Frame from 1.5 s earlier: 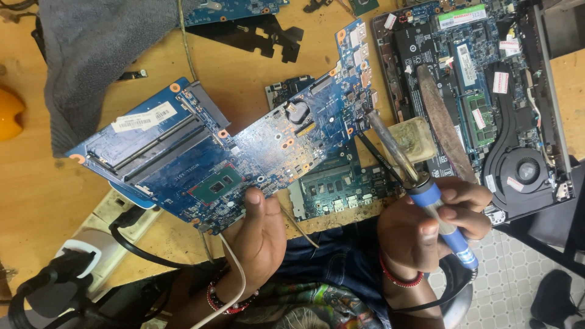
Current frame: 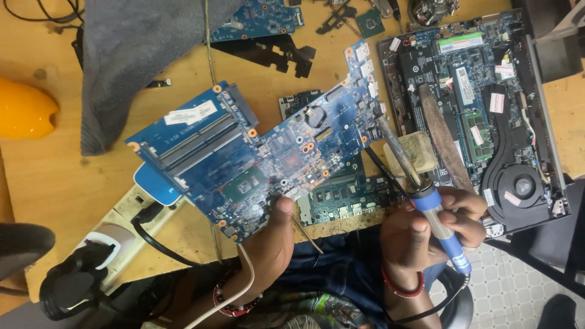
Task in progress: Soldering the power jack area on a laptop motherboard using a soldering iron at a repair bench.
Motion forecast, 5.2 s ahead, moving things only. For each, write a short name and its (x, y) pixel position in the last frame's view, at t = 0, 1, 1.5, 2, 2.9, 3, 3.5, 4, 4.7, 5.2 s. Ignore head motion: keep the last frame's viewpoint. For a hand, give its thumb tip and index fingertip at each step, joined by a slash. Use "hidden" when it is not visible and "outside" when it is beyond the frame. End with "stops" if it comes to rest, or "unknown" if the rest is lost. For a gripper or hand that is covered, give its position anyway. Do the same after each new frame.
large blue laptop motherboard: (272, 160) (288, 152) (278, 138) (281, 143) (281, 145) (282, 145) (282, 144) (282, 143) (289, 152) (290, 153)
blue-handled soldering iron: (424, 196) (430, 203) (424, 202) (410, 212) (413, 211) stops
left hand: (237, 221)/(251, 239) (292, 214)/(220, 178) (289, 205)/(267, 224) (290, 201)/(280, 172) (291, 203)/(256, 163) (290, 203)/(263, 166) (290, 203)/(255, 161) (289, 202)/(263, 164) (297, 205)/(278, 168) (298, 204)/(275, 167)
right hand: (430, 216)/(443, 219) (430, 222)/(453, 225) (434, 222)/(450, 224) (431, 231)/(443, 231) (439, 233)/(446, 227) (441, 234)/(444, 226) (440, 236)/(446, 225) stops

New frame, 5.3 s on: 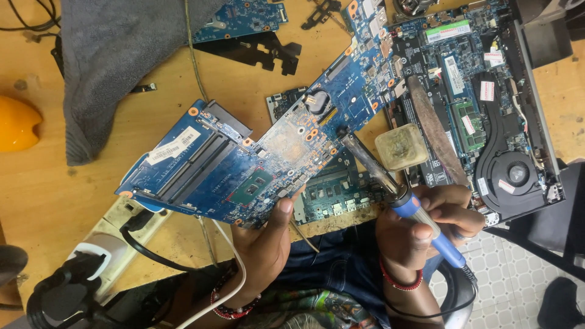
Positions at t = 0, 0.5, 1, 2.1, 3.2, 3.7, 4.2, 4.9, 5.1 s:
blue-handled soldering iron: (406, 203) (409, 204) (405, 203) (405, 204) (401, 205) (401, 204) (402, 204) (422, 189) (430, 190)
left hand: (287, 203)/(264, 165) (287, 203)/(268, 174) (284, 202)/(245, 158) (284, 204)/(241, 160) (286, 207)/(269, 177) (286, 204)/(275, 217) (286, 207)/(259, 237) (287, 203)/(263, 224) (290, 201)/(283, 200)
right hand: (428, 230)/(438, 216) (431, 232)/(439, 217) (429, 228)/(437, 214) (429, 231)/(438, 217) (420, 233)/(436, 217) (423, 231)/(435, 215) (421, 230)/(434, 217) (427, 218)/(450, 216) (433, 215)/(450, 214)

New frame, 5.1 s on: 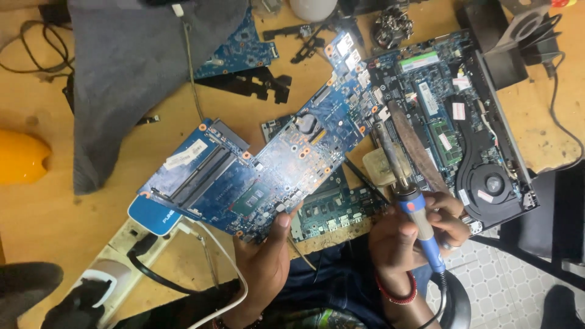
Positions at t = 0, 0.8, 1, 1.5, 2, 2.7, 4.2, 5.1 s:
blue-handled soldering iron: (410, 200) (410, 205) (406, 209) (403, 210) (402, 208) (404, 208) (408, 208) (414, 198)
left hand: (286, 217)/(279, 216) (288, 218)/(260, 237) (283, 218)/(262, 225) (283, 219)/(260, 231) (279, 214)/(270, 204) (278, 215)/(261, 187) (283, 216)/(239, 180) (280, 213)/(275, 195)
right hand: (414, 222)/(430, 221) (411, 238)/(429, 227) (401, 229)/(422, 229) (400, 229)/(423, 226) (405, 229)/(418, 222) (407, 229)/(419, 222) (417, 232)/(426, 225) (414, 224)/(426, 225)

